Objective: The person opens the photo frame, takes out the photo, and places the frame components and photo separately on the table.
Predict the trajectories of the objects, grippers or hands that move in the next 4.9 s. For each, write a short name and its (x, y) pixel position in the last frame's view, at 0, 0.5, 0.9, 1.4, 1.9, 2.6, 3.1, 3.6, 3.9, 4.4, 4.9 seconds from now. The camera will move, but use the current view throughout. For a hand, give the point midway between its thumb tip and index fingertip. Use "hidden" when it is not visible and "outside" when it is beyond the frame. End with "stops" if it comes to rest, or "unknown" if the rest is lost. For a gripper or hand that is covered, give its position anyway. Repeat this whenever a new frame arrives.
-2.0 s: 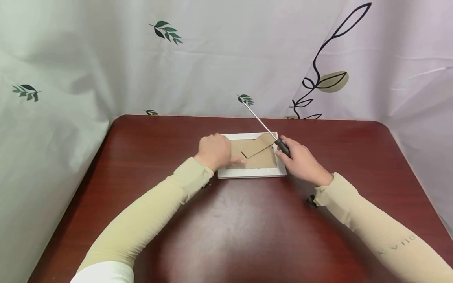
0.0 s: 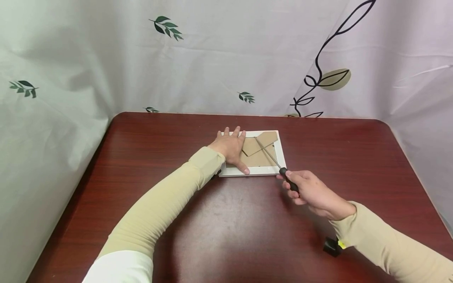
black-handled screwdriver: (277, 164) (275, 164) (275, 164) (275, 164) (274, 164) (276, 167) (282, 158) (272, 164) (268, 166) stops
right hand: (280, 178) (278, 177) (277, 176) (277, 175) (276, 177) (277, 181) (281, 180) (277, 180) (272, 184) (268, 188) (268, 189)

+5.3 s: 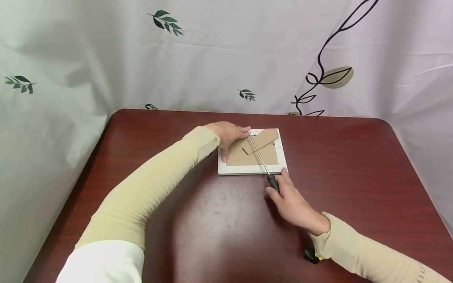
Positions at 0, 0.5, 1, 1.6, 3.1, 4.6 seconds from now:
black-handled screwdriver: (265, 164) (266, 164) (269, 159) (270, 157) (272, 148) (265, 142)
left hand: (235, 148) (235, 148) (235, 149) (234, 151) (232, 155) (239, 169)
right hand: (267, 187) (268, 186) (270, 180) (273, 176) (279, 159) (274, 152)

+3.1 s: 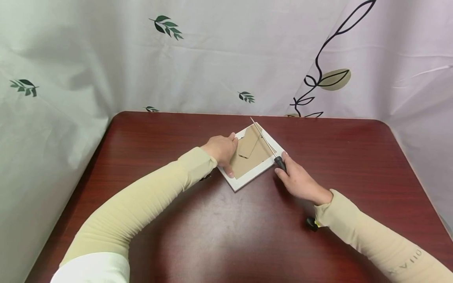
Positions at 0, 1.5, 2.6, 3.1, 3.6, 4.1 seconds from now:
black-handled screwdriver: (271, 149) (265, 143) (259, 135) (258, 133) (261, 133) (273, 137)
left hand: (232, 156) (238, 170) (249, 174) (254, 173) (250, 170) (238, 143)
right hand: (278, 160) (274, 153) (269, 144) (269, 137) (269, 137) (279, 154)

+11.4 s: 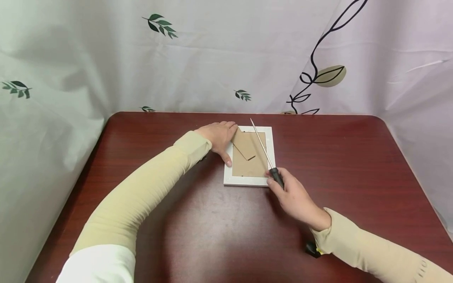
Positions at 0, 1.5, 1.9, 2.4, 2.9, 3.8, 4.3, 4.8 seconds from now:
black-handled screwdriver: (268, 158) (257, 173) (258, 172) (262, 161) (266, 157) (268, 147) (268, 144) (266, 140)
left hand: (231, 145) (234, 144) (233, 144) (230, 145) (226, 148) (224, 156) (225, 159) (228, 162)
right hand: (266, 177) (263, 196) (265, 193) (268, 181) (273, 169) (275, 158) (275, 154) (274, 150)

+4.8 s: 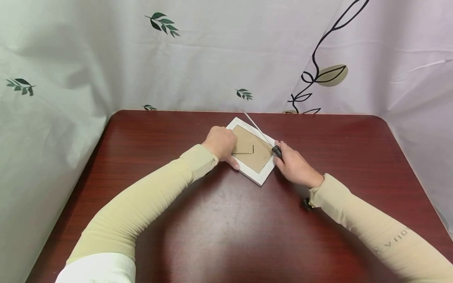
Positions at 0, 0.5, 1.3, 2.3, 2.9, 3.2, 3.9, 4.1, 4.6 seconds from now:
black-handled screwdriver: (267, 139) (267, 135) (265, 129) (259, 127) (267, 133) (271, 145) (261, 157) (259, 160) (257, 161)
left hand: (229, 161) (232, 165) (237, 165) (243, 165) (230, 147) (233, 140) (232, 146) (232, 146) unknown
right hand: (275, 149) (274, 146) (273, 141) (266, 134) (272, 147) (274, 162) (265, 178) (260, 178) (257, 178)

